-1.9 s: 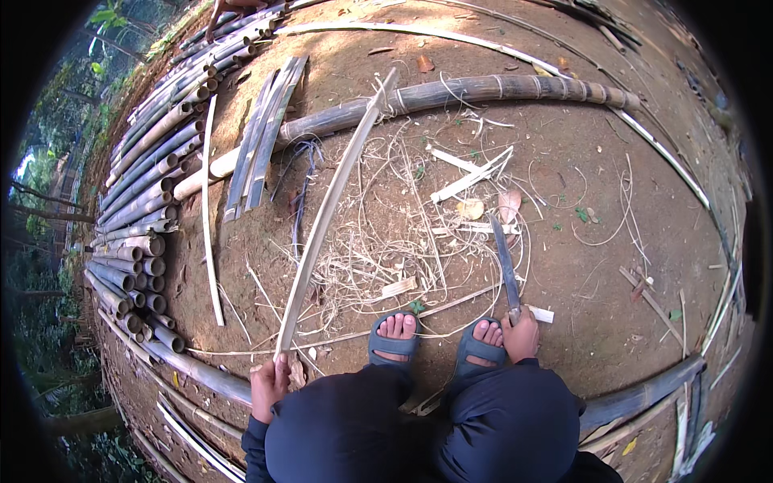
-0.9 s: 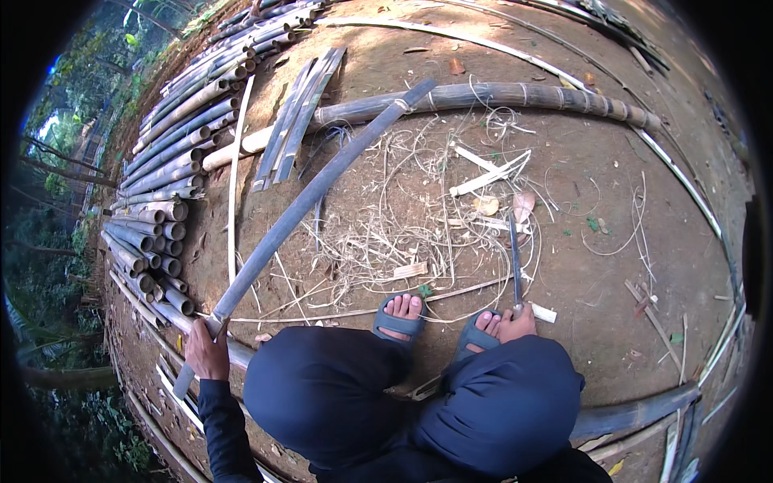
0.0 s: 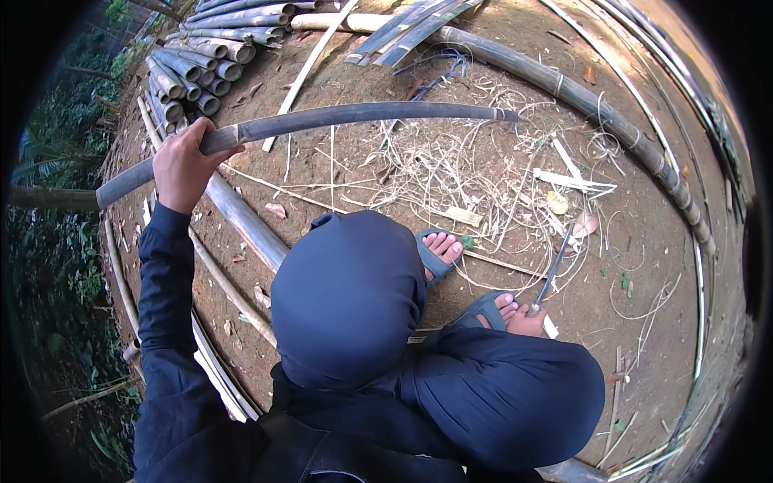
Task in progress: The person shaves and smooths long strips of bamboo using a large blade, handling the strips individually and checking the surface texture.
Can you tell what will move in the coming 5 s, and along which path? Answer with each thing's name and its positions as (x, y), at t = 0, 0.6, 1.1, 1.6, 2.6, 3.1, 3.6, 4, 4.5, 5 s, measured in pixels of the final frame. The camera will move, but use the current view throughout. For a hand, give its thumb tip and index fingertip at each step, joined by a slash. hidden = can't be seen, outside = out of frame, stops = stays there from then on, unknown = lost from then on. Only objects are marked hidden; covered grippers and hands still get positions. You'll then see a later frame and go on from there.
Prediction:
large machete knife: (554, 268) (554, 274) (560, 238) (538, 233) (530, 226) (482, 247) (510, 241) (517, 241) (494, 248) (486, 253)
grey-skinned bamboo strip: (308, 118) (433, 130) (520, 216) (528, 238) (526, 225) stops
left hand: (239, 148)/(209, 138) (396, 159)/(362, 149) (477, 227)/(487, 220) (419, 275)/(419, 254) (424, 240)/(413, 261) (427, 236)/(417, 257) stops
right hand: (528, 306)/(537, 307) (535, 303)/(540, 309) (550, 288)/(547, 292) (530, 266)/(526, 273) (525, 267)/(520, 274) (511, 285)/(510, 290) (517, 289)/(516, 294) (522, 291)/(522, 296) (518, 293)/(519, 295) (515, 294)/(516, 296)

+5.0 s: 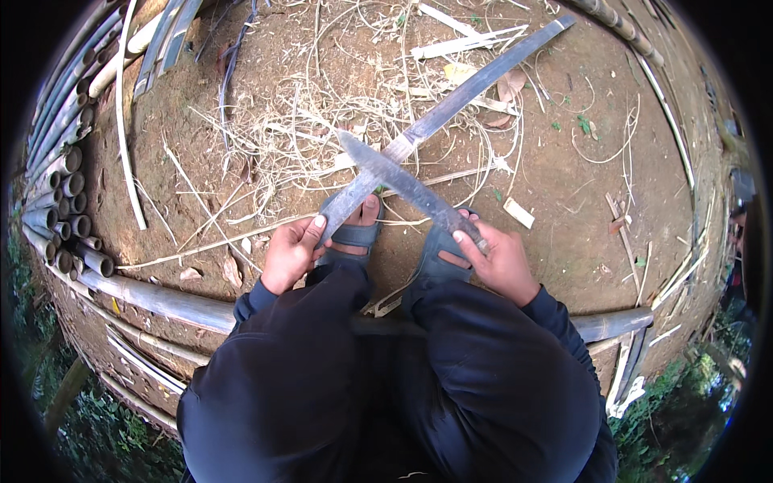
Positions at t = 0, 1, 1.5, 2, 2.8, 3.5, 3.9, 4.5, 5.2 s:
large machete knife: (408, 187) (412, 186) (488, 133) (489, 106) (384, 158) (410, 136) (420, 128) (512, 78) (566, 122)
grey-skinned bamboo strip: (432, 122) (438, 124) (433, 120) (448, 107) (431, 122) (426, 109) (417, 121) (450, 102) (419, 110)
left hand: (322, 215)/(328, 242) (320, 223)/(326, 255) (318, 225)/(314, 244) (305, 225)/(293, 239) (313, 231)/(307, 242) (301, 231)/(288, 245) (303, 230)/(288, 245) (289, 240)/(277, 252) (371, 216)/(360, 200)
right hand: (469, 220)/(471, 216) (470, 228)/(466, 223) (497, 196)/(492, 206) (504, 158)/(499, 163) (465, 206)/(449, 181) (477, 194)/(468, 164) (481, 189)/(472, 158) (534, 122)/(536, 117) (566, 156)/(564, 161)

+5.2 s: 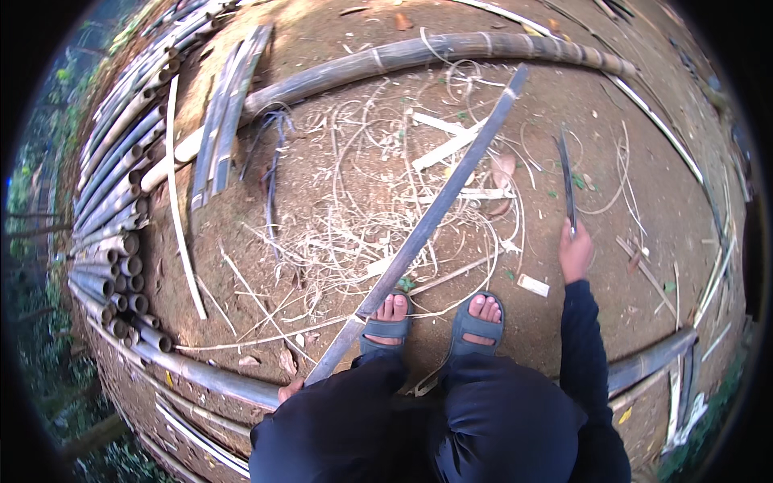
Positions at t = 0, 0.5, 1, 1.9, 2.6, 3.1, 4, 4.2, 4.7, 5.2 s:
large machete knife: (568, 187) (534, 269) (533, 268) (537, 274) (542, 290) (570, 287) (599, 287) (593, 289) (641, 152) (620, 126)
grey-skinned bamboo strip: (425, 227) (207, 213) (228, 129) (245, 90) (291, 76) (572, 61) (572, 61) (572, 61) hidden hidden
left hand: (408, 310)/(398, 298) (279, 244)/(286, 265) (257, 162)/(259, 182) (267, 145)/(261, 154) (244, 141)/(235, 135) (376, 129)/(367, 130) (601, 395)/(608, 349) (632, 385)/(649, 338) (663, 320)/(669, 279) (660, 218)/(647, 189)
right hand: (571, 222)/(572, 226) (517, 327)/(539, 306) (514, 330)/(540, 312) (517, 337)/(541, 318) (543, 357)/(559, 344) (598, 335)/(608, 320) (602, 354)/(622, 345) (605, 321)/(612, 309) (656, 222)/(651, 225) (674, 196)/(649, 203)

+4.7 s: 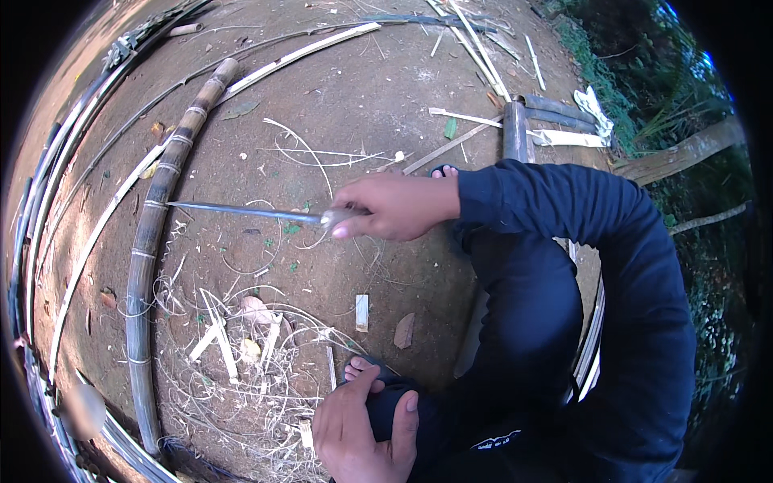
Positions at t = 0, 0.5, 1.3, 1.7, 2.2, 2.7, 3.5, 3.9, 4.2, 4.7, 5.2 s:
large machete knife: (266, 214) (226, 253) (262, 266) (267, 261) (306, 233) (360, 235) (392, 274) (405, 266) (407, 264) (403, 260) (404, 253)
dark green-skinned bamboo strip: (435, 21) (435, 21) (435, 21) (441, 25) (421, 16) (443, 16) (266, 122) (211, 162) (206, 162) (208, 171) (199, 182)
pair of pale bamboo strips: (476, 51) (476, 51) (485, 59) (469, 60) (458, 38) (486, 15) (447, 112) (426, 101) (396, 76) (370, 100) (370, 100)
left hand: (412, 391)/(377, 367) (328, 275)/(293, 272) (315, 274)/(293, 276) (326, 259)/(306, 263) (358, 251)/(329, 253) (404, 246)/(376, 249) (422, 260)/(411, 269) (438, 256)/(424, 266) (447, 253)/(431, 263) (449, 257)/(434, 267) (458, 252)/(440, 266)
right hand: (341, 243)/(348, 229) (308, 247)/(314, 256) (496, 95)/(515, 99) (498, 95)/(510, 96) (459, 70)/(462, 78) (504, 21)/(498, 27) (535, 171)/(514, 162) (527, 145)/(505, 137) (512, 100)/(497, 91) (450, 114)/(439, 104) (298, 153)/(282, 135)

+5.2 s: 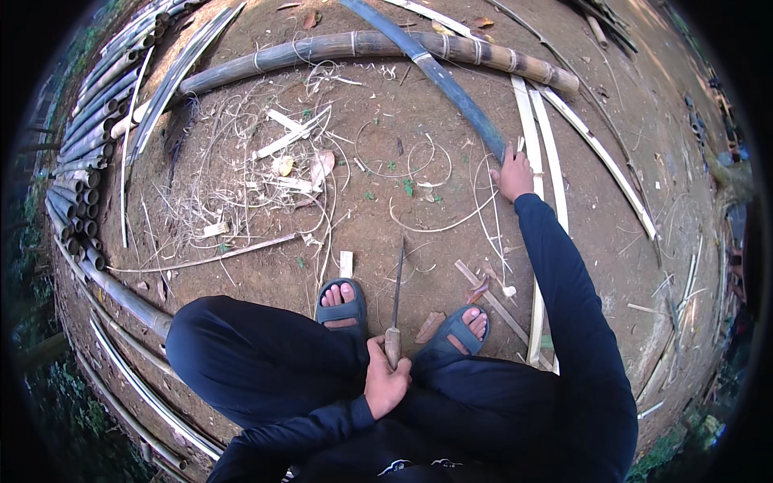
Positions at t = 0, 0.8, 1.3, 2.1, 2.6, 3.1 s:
large machete knife: (397, 302) (393, 271) (487, 253) (444, 234) (373, 209) (274, 237)
dark green-skinned bamboo strip: (435, 72) (436, 145) (447, 142) (427, 155) (395, 289) (343, 309)
left hand: (405, 360)/(390, 341) (398, 344)/(380, 318) (429, 297)/(407, 289) (416, 260)/(418, 257) (261, 459)/(284, 453) (146, 454)/(230, 443)
right hand: (496, 172)/(512, 151) (435, 272)/(425, 296) (480, 275)/(472, 284) (475, 278)/(478, 281) (419, 281)/(430, 222) (368, 273)/(355, 233)

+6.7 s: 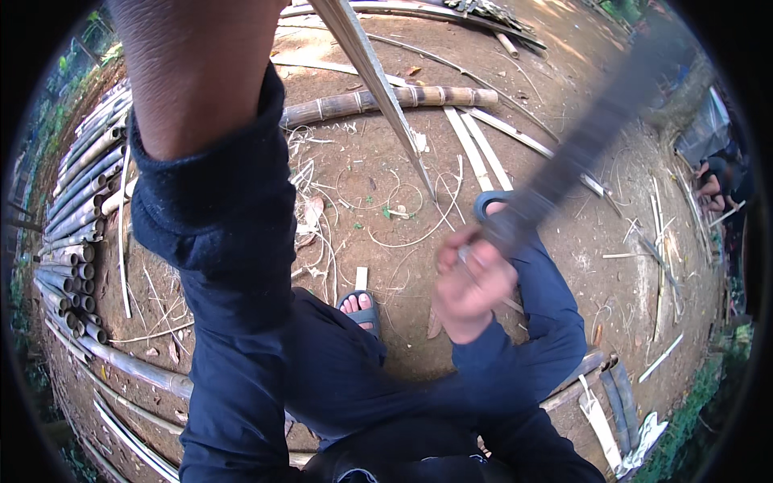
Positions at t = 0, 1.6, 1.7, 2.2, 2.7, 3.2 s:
large machete knife: (574, 157) (414, 175) (395, 157) (489, 119) (394, 140) (376, 227)
dark green-skinned bamboo strip: (372, 72) (351, 85) (315, 94) (364, 68) (358, 92) (315, 250)
right hand: (448, 226)/(439, 226) (432, 246)/(429, 259) (424, 240)/(419, 256) (462, 221)/(453, 240) (428, 232)/(426, 250) (410, 290)/(422, 297)

